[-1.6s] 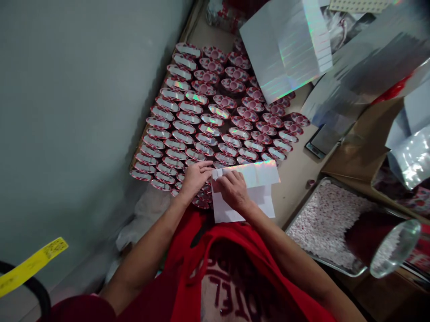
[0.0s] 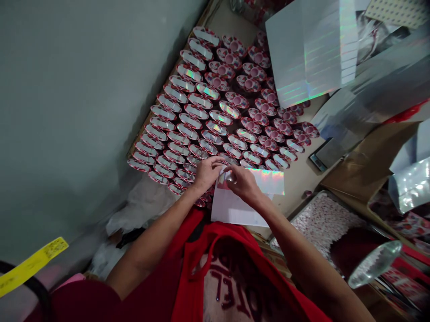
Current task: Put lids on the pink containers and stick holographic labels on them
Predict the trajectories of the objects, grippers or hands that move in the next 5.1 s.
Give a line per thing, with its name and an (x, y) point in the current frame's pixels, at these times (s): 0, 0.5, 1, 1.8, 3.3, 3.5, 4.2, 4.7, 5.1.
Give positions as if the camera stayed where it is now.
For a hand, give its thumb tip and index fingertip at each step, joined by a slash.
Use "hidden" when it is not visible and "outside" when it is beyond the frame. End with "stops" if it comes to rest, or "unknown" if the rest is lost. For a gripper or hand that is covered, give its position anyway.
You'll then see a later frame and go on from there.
holographic label strip: hidden (231, 180) (233, 178) (242, 131) (221, 126) (228, 104) (235, 102) stops
left hand: (223, 167)/(226, 161) (221, 163)/(222, 159) (225, 159)/(224, 162) (190, 137)/(185, 139) (216, 113)/(199, 82) (219, 98)/(204, 65) (229, 94)/(228, 69) (228, 94)/(227, 69) (231, 91)/(223, 62)
right hand: (231, 181)/(224, 173) (237, 198)/(235, 181) (240, 195)/(235, 173) (244, 140)/(242, 128) (231, 121)/(230, 129) (237, 105)/(234, 116) (243, 99)/(242, 107) (245, 100)/(243, 108) (242, 101)/(245, 108)

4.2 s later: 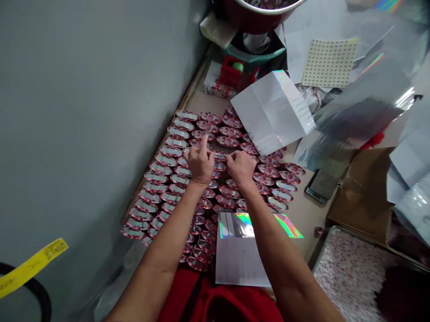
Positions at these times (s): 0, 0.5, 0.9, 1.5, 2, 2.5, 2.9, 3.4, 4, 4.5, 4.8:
holographic label strip: hidden hidden hidden (188, 142) (191, 154) (200, 146) (201, 145) (201, 146) (222, 156) stops
left hand: (213, 154)/(209, 137) (213, 153)/(208, 136) (215, 151)/(204, 132) (192, 143)/(188, 143) (186, 157)/(185, 158) (191, 142)/(189, 144) (192, 142)/(190, 144) (193, 142)/(180, 135) (238, 211)/(232, 202) (229, 224)/(224, 225) (233, 234)/(227, 233)
right hand: (227, 155)/(228, 160) (229, 155)/(229, 159) (226, 156)/(230, 160) (207, 156)/(218, 137) (197, 157)/(198, 152) (207, 146)/(213, 141) (209, 146)/(213, 139) (209, 143)/(216, 136) (267, 208)/(276, 204) (263, 233)/(264, 221) (238, 236)/(233, 221)

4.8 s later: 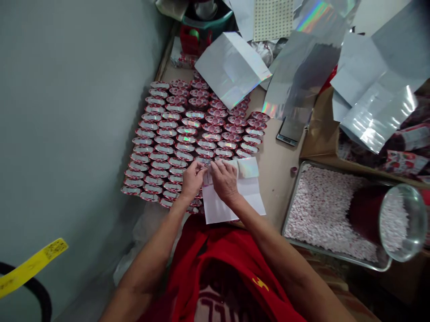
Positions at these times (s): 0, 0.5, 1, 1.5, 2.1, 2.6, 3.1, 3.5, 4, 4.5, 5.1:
holographic label sheet: (232, 191) (224, 192) (224, 198) stops
holographic label strip: hidden (215, 183) (207, 132) (210, 133) (213, 128) stops
holographic label strip: hidden hidden hidden hidden hidden hidden (212, 132) (213, 126) (216, 120) stops
left hand: (208, 169)/(204, 170) (197, 169)/(197, 170) (188, 125)/(201, 139) (201, 125)/(204, 136) (205, 125)/(204, 127) (204, 126)/(201, 125) (210, 125)/(210, 133) (211, 122)/(209, 129) (209, 117)/(206, 119) (207, 116)/(199, 111) (212, 174)/(212, 166)
right hand: (214, 173)/(209, 163) (218, 186)/(218, 189) (210, 131)/(216, 139) (213, 130)/(218, 138) (219, 128)/(220, 133) (219, 128)/(223, 130) (218, 122)/(229, 124) (215, 118)/(225, 119) (223, 120)/(229, 114) (222, 121)/(234, 115) (228, 178)/(226, 175)

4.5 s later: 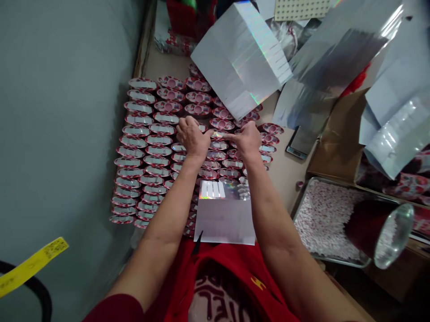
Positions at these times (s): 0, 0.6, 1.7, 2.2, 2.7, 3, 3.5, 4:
holographic label sheet: (225, 212) (228, 214) (232, 222) (234, 224) (232, 215) stops
holographic label strip: hidden hidden hidden (249, 213) (249, 186) (242, 174) (240, 155) (238, 154)
left hand: (209, 128)/(199, 123) (216, 197)/(216, 188) (220, 200)/(219, 201) (219, 195)/(218, 193) (240, 170)/(235, 172) (237, 168)/(231, 171) (232, 152)/(229, 154) (231, 153)/(228, 154)
right hand: (227, 133)/(242, 127) (235, 203)/(232, 199) (226, 211)/(224, 196) (246, 222)/(247, 208) (254, 194)/(253, 187) (250, 176)/(249, 180) (248, 155)/(247, 157) (246, 155)/(245, 157)

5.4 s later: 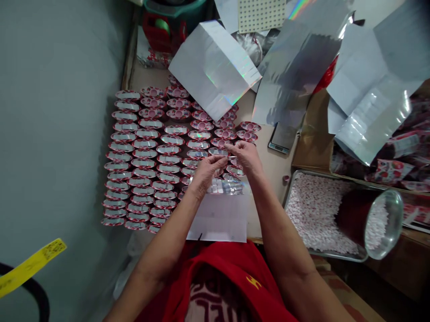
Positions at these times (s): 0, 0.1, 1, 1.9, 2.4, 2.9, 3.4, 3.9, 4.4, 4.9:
holographic label strip: (230, 158) (232, 158) (223, 143) stops
holographic label strip: hidden hidden hidden hidden hidden hidden (225, 191) (225, 175) (229, 168) (225, 134)
left hand: (230, 159)/(226, 160) (230, 158)/(225, 161) (214, 141)/(213, 143) (216, 170)/(214, 161) (216, 188)/(215, 189) (218, 188)/(215, 192) (215, 187)/(213, 190) (219, 167)/(220, 172) (226, 164)/(222, 167) (218, 132)/(215, 133)
right hand: (224, 141)/(237, 151) (227, 140)/(237, 150) (232, 143)/(237, 137) (232, 174)/(234, 168) (229, 194)/(224, 182) (230, 200)/(223, 188) (229, 202)/(223, 198) (240, 180)/(242, 184) (237, 167)/(238, 172) (234, 134)/(233, 138)

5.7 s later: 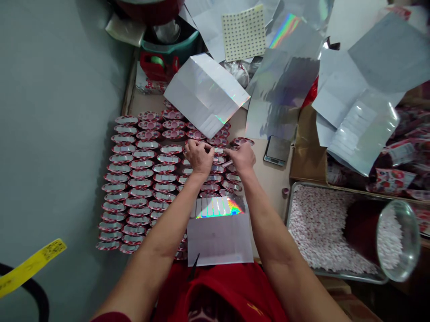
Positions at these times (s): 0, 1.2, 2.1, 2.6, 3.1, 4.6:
holographic label sheet: (219, 231) (219, 231) (219, 231) (219, 231) (213, 231) (204, 225)
left hand: (211, 148)/(206, 147) (234, 150)/(231, 151) (233, 148)/(231, 149) (232, 145)/(227, 136) (222, 212)/(220, 203) (214, 200)/(211, 204)
right hand: (225, 150)/(234, 148) (251, 151)/(258, 149) (250, 150)/(255, 147) (248, 148)/(258, 148) (241, 212)/(247, 200) (224, 222)/(223, 222)

